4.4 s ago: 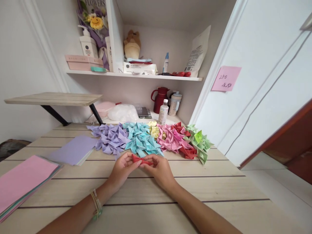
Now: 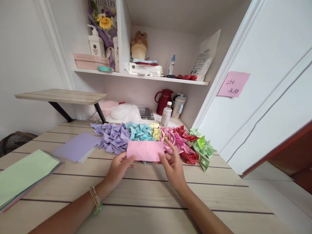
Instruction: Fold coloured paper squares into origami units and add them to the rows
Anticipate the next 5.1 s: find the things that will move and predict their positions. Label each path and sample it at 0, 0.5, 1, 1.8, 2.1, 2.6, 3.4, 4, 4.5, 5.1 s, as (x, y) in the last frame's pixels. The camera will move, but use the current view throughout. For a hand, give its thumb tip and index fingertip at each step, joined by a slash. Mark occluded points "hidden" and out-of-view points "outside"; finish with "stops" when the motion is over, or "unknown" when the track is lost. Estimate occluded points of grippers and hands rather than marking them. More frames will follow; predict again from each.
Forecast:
pink paper square: (145, 151) (145, 151) (140, 153) (142, 153) (144, 162) (144, 155) (144, 163) (147, 164) (147, 164) (148, 175)
left hand: (136, 157)/(135, 153) (132, 155)/(127, 143) (139, 166)/(137, 162) (139, 161)/(141, 167) (136, 162)/(139, 155) (140, 164)/(138, 155) (141, 162)/(141, 165) (142, 164)/(143, 165) stops
right hand: (160, 157)/(163, 143) (150, 167)/(150, 166) (152, 163)/(150, 164) (149, 165)/(149, 162) (151, 172)/(150, 159) (153, 162)/(156, 159) (153, 162)/(152, 159) (153, 163)/(150, 157) (153, 162)/(150, 157) (154, 169)/(145, 164)

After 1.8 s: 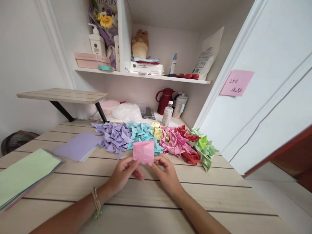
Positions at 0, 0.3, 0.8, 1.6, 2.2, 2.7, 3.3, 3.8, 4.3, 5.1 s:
pink paper square: (143, 153) (145, 162) (145, 155) (145, 162) (148, 164) (148, 164) (150, 175) (145, 173) (147, 164) (145, 163)
left hand: (140, 161)/(142, 166) (137, 162)/(140, 155) (141, 164)/(139, 155) (142, 162)/(142, 164) (143, 164)/(144, 165) (143, 163)/(143, 166) (144, 163)/(144, 166) (140, 160)/(140, 161) (141, 161)/(140, 160) (142, 164)/(143, 163)
right hand: (150, 165)/(150, 162) (152, 172)/(151, 158) (154, 162)/(157, 158) (154, 162)/(153, 159) (154, 162)/(151, 157) (154, 161)/(152, 156) (155, 169)/(146, 163) (151, 168)/(151, 170) (157, 157)/(156, 156) (153, 163)/(150, 162)

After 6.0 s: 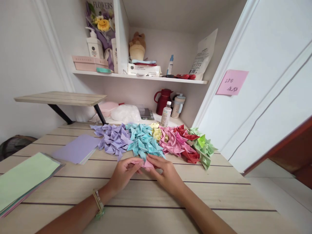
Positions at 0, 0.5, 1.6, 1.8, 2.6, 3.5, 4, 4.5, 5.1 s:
pink paper square: (147, 165) (144, 168) (140, 161) (139, 159) (137, 160) (143, 167) stops
left hand: (142, 164)/(144, 162) (144, 170)/(145, 162) (142, 164)/(144, 155) (140, 163)/(143, 153) (142, 163)/(142, 158) (143, 166)/(144, 160) (141, 169)/(143, 163) (139, 164)/(141, 161) (141, 163)/(144, 162)
right hand: (149, 170)/(145, 158) (151, 168)/(146, 158) (145, 167)/(141, 157) (144, 168)/(140, 157) (143, 172)/(137, 161) (150, 165)/(146, 160) (149, 172)/(148, 165) (147, 166)/(145, 161) (144, 169)/(141, 162)

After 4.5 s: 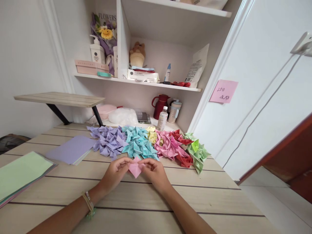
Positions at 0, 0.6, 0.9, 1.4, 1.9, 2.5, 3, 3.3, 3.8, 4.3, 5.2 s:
pink paper square: (136, 168) (136, 167) (137, 166) (137, 167) (135, 169) (135, 172) (135, 175) (133, 172) (134, 171) (135, 165) hidden
left hand: (132, 165)/(135, 163) (135, 165)/(138, 164) (135, 168)/(138, 162) (136, 170)/(139, 170) (135, 167)/(137, 169) (136, 167)/(137, 172) (136, 166)/(135, 173) (133, 162)/(132, 166) (135, 169)/(133, 167) (135, 165)/(131, 157) (137, 172)/(137, 170)
right hand: (140, 167)/(138, 163) (137, 170)/(134, 164) (141, 166)/(138, 163) (141, 166)/(140, 161) (139, 167)/(137, 168) (140, 171)/(138, 172) (138, 173)/(137, 177) (136, 172)/(135, 173) (137, 172)/(137, 169) (140, 169)/(140, 163) (146, 158)/(143, 149)

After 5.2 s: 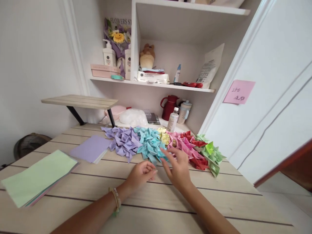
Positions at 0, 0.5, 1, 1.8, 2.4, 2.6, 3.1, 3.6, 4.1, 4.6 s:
light green paper square: (40, 175) (34, 176) (38, 184) (111, 154) (163, 157) (161, 151) (159, 151) (154, 152) (155, 156) (155, 156)
left hand: (156, 173)/(155, 170) (154, 172)/(153, 172) (156, 175)/(155, 174) (150, 168)/(151, 175) (146, 158)/(144, 163) (147, 160)/(143, 151) (145, 156)/(138, 155) (148, 160)/(140, 149) (151, 165)/(150, 159) (152, 165)/(146, 155)
right hand: (164, 159)/(162, 150) (55, 179)/(45, 184) (69, 181)/(71, 186) (130, 151)/(129, 151) (174, 158)/(183, 171) (173, 158)/(177, 170) (172, 159)/(172, 151) (160, 170)/(156, 162) (161, 171)/(158, 165) (162, 166)/(161, 156)

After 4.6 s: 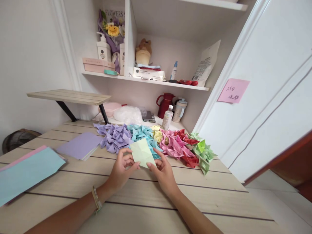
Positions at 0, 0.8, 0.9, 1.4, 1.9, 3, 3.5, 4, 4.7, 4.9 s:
light green paper square: (142, 153) (146, 156) (146, 157) (146, 155) (147, 156) (148, 168) (146, 178) (147, 183) (148, 177) (142, 180)
left hand: (139, 163)/(134, 152) (139, 167)/(142, 159) (141, 169)/(142, 160) (139, 165)/(141, 160) (136, 161)/(139, 161) (141, 164)/(140, 161) (142, 166)/(145, 163) (144, 167)/(148, 171) (142, 164)/(146, 166) (142, 165)/(143, 166)
right hand: (150, 163)/(150, 154) (152, 167)/(149, 165) (151, 167)/(149, 165) (147, 174)/(147, 158) (148, 172)/(146, 162) (149, 167)/(147, 159) (150, 170)/(144, 166) (149, 173)/(143, 169) (151, 170)/(144, 165) (149, 176)/(143, 170)

